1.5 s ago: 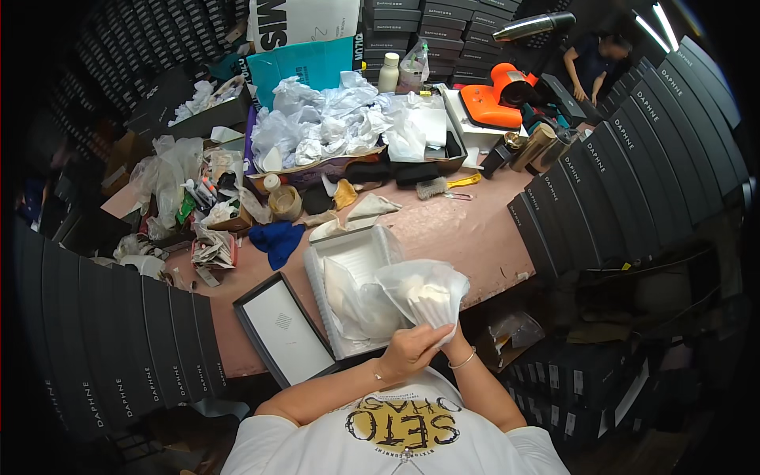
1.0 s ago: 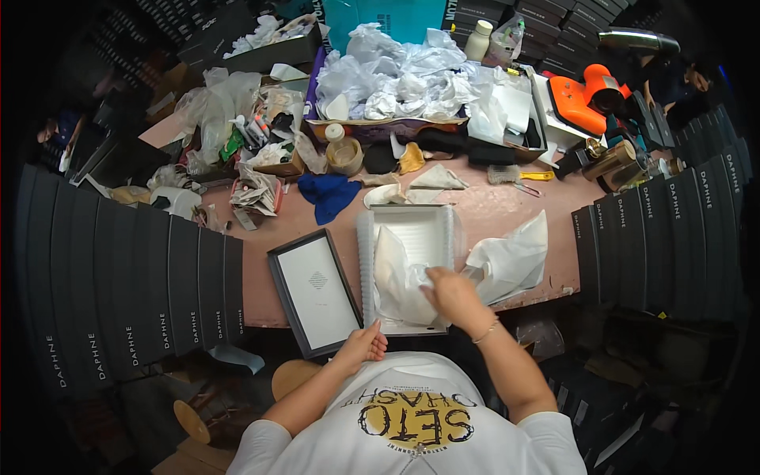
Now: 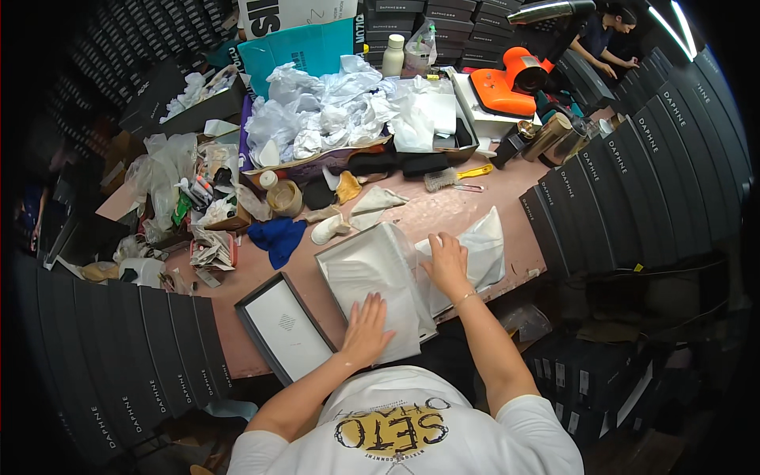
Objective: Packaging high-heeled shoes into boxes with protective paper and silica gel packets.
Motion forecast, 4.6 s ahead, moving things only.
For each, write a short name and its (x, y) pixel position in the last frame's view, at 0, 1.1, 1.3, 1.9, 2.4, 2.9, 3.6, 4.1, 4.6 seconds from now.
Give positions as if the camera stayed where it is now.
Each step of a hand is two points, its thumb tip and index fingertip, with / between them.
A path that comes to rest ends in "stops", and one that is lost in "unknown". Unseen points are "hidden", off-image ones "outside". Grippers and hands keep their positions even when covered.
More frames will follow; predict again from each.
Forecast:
dark gray shoebox base: (372, 291) (372, 291) (372, 291) (372, 291) (372, 291) (372, 291) (382, 272) hidden hidden
dark gray shoebox lid: (286, 330) (286, 330) (286, 330) (286, 330) (280, 332) (381, 306) (377, 273) hidden hidden
shoe in white dust bag: (474, 255) (358, 290) (360, 283) (351, 276) hidden hidden hidden hidden hidden
white ribbed protective sheet: (376, 287) (393, 275) (395, 277) (381, 286) (348, 308) (326, 294) hidden hidden hidden
left hand: (394, 331)/(382, 301) (345, 281)/(319, 260) (383, 300)/(369, 289) (387, 296)/(378, 280) (326, 344)/(316, 345) (355, 348)/(342, 326) (333, 315)/(354, 300) unknown
right hand: (428, 251)/(432, 241) (379, 328)/(396, 293) (400, 307)/(407, 291) (421, 324)/(420, 321) (363, 341)/(337, 292) (411, 289)/(410, 280) (412, 294)/(423, 253) unknown

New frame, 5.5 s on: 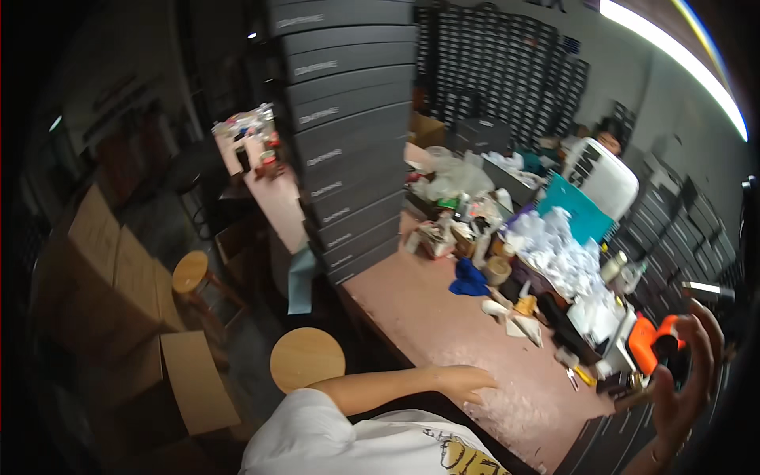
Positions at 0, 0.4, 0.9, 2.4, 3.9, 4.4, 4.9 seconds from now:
dark gray shoebox base: hidden outside hidden (470, 348) stops
white ribbed protective sheet: hidden hidden hidden (442, 314) (442, 314) (442, 314) (464, 324)
cream high-heeled shoe: hidden hidden hidden hidden (492, 297) (514, 317) (542, 355)
white dust bag: hidden hidden hidden hidden (492, 297) (514, 317) (542, 355)
small white tag and silica gel packet: hidden hidden hidden hidden (448, 331) (438, 333) (454, 348)
left hand: (477, 400)/(495, 384) (343, 345)/(343, 333) (355, 315)/(357, 292) (399, 312)/(397, 291) (446, 331)/(453, 339) (432, 330)/(438, 337) (451, 342)/(452, 346)
right hand: (665, 371)/(691, 320) outside unknown

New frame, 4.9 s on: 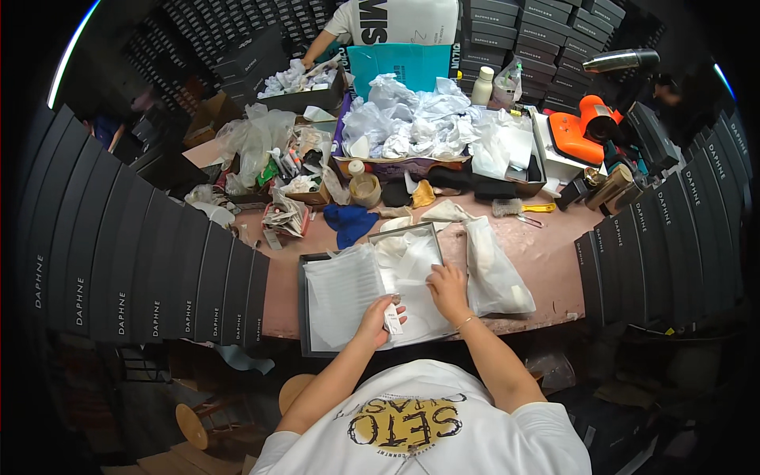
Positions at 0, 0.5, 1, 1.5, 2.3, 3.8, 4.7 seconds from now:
white ribbed protective sheet: (380, 293) (402, 284) (404, 276) stops
cream high-heeled shoe: hidden (421, 271) (421, 271) (414, 267) (396, 273) (390, 327) (375, 326)
white dust bag: hidden (416, 264) (416, 264) (409, 262) (403, 279) (377, 270) (377, 270)
clear plastic toe support: hidden hidden hidden hidden hidden (381, 307) (411, 266)
left hand: (388, 295)/(394, 294) (383, 301)/(369, 287) (378, 294)/(375, 281) (380, 306)/(368, 290) (365, 281)/(379, 275) (367, 302)/(398, 305) (347, 314)/(378, 312)
right hand: (432, 287)/(431, 277) (465, 329)/(458, 331) (449, 288)/(455, 270) (409, 272)/(416, 246) (414, 308)/(414, 291) (387, 319)/(391, 303) (413, 288)/(410, 268)

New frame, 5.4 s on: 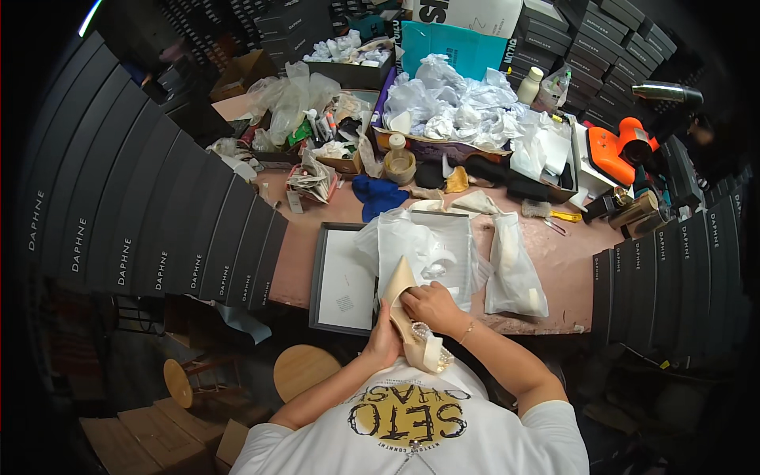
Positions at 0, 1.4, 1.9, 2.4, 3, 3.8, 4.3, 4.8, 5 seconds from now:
cream high-heeled shoe: (411, 316) (393, 309) (400, 309) (434, 327) (423, 324) (409, 317) (424, 309) (440, 291) (449, 269)
white foam toe insert: (407, 293) (435, 241) (435, 241) (434, 237) (419, 306) (406, 293) hidden hidden hidden
clear plastic toe support: (439, 266) (439, 266) (439, 266) (439, 266) (439, 266) (435, 268) (416, 289) (442, 270) (452, 248)
left hand: (377, 298)/(406, 298) (369, 248)/(384, 254) (378, 265)/(398, 269) (411, 309)/(433, 307) (411, 313)/(419, 309) (392, 303)/(408, 304) (406, 293)/(423, 293) (431, 276)/(438, 280) (445, 276)/(423, 249)
right hand: (410, 307)/(410, 301) (360, 292)/(374, 302) (369, 301)/(379, 290) (435, 247)/(439, 244) (435, 297)/(433, 289) (437, 285)/(431, 270) (423, 302)/(427, 286) (463, 286)/(477, 247) (505, 300)/(518, 280)

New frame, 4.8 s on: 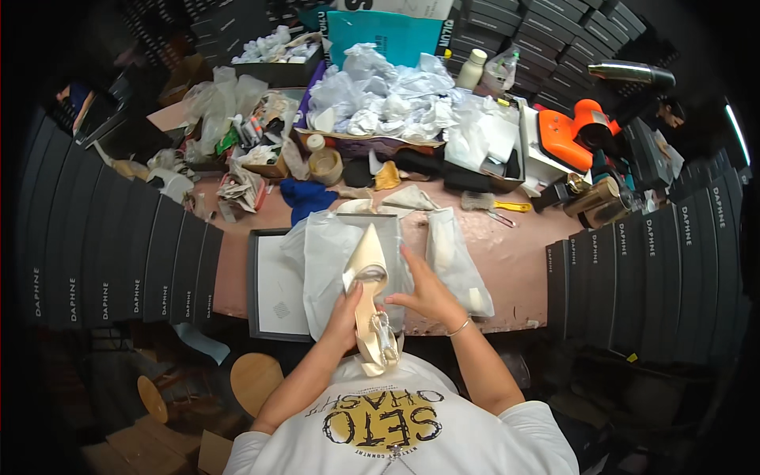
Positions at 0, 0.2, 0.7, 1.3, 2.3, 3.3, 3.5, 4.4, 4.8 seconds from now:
cream high-heeled shoe: (455, 265) (457, 265) (361, 274) (321, 330) (342, 320) (333, 315) (327, 312) (328, 315) (349, 316)
white dust bag: (455, 265) (457, 265) (364, 267) (324, 324) (255, 272) stops
cream high-heeled shoe: (370, 297) (380, 275) (374, 273) (365, 270) stops
clear plastic toe support: (372, 275) (380, 252) stops
clear plastic toe support: hidden hidden hidden hidden hidden (326, 307) (348, 286) hidden hidden
white foam toe insert: hidden hidden hidden hidden hidden hidden hidden (318, 302) (342, 298)
left hand: (358, 284)/(369, 285) (371, 284)/(349, 255) (345, 288)/(347, 274) (279, 295)/(290, 288) (321, 287)/(354, 287) (310, 309)/(324, 301) (299, 305)/(321, 298) (297, 305)/(323, 298) (319, 302)/(342, 296)
right hand: (393, 293)/(407, 250) (449, 299)/(463, 278) (394, 266)/(402, 242) (370, 324)/(366, 281) (346, 302)/(339, 282) (329, 328)/(325, 302) (344, 295)/(345, 276) (364, 299)/(355, 288) (347, 310)/(345, 303)

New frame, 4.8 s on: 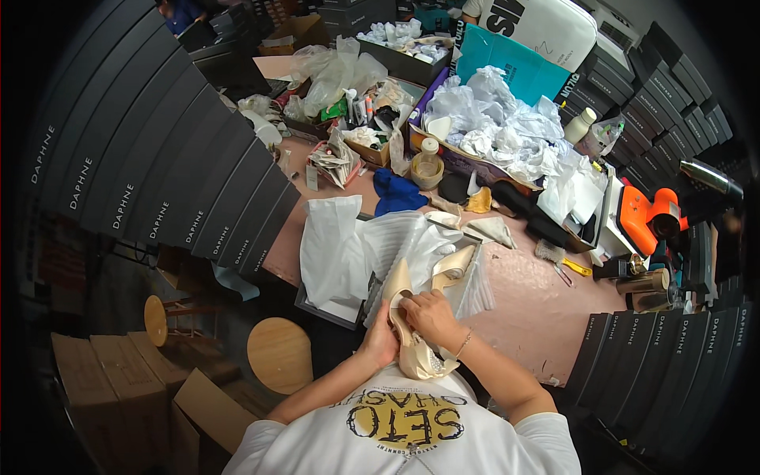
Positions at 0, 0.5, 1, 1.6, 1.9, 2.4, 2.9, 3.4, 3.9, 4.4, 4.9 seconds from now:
cream high-heeled shoe: (407, 321) (398, 316) (399, 316) (392, 313) (395, 328) (391, 312) (396, 319) (405, 318) (403, 319) (396, 313) (415, 312)
white foam toe insert: (403, 300) (391, 297) (436, 307) (461, 256) (461, 256) (461, 256) (462, 254) (407, 303) (400, 313) (389, 295) (412, 312)
left hand: (383, 298)/(403, 299) (368, 294)/(404, 301) (370, 296)/(405, 306) (366, 293)/(391, 291) (377, 265)/(380, 262) (362, 276)/(386, 280) (381, 284)/(410, 290) (397, 301)/(407, 297) (394, 299)/(396, 292) (397, 297)/(411, 304) (409, 291)/(423, 294)
right hand: (405, 314)/(406, 307) (422, 319)/(421, 307) (429, 319)/(431, 314) (362, 301)/(374, 293) (358, 308)/(371, 295) (374, 323)/(374, 300) (458, 265)/(458, 261) (418, 319)/(418, 311) (407, 330)/(406, 322) (448, 232)/(445, 223) (421, 311)/(422, 298)

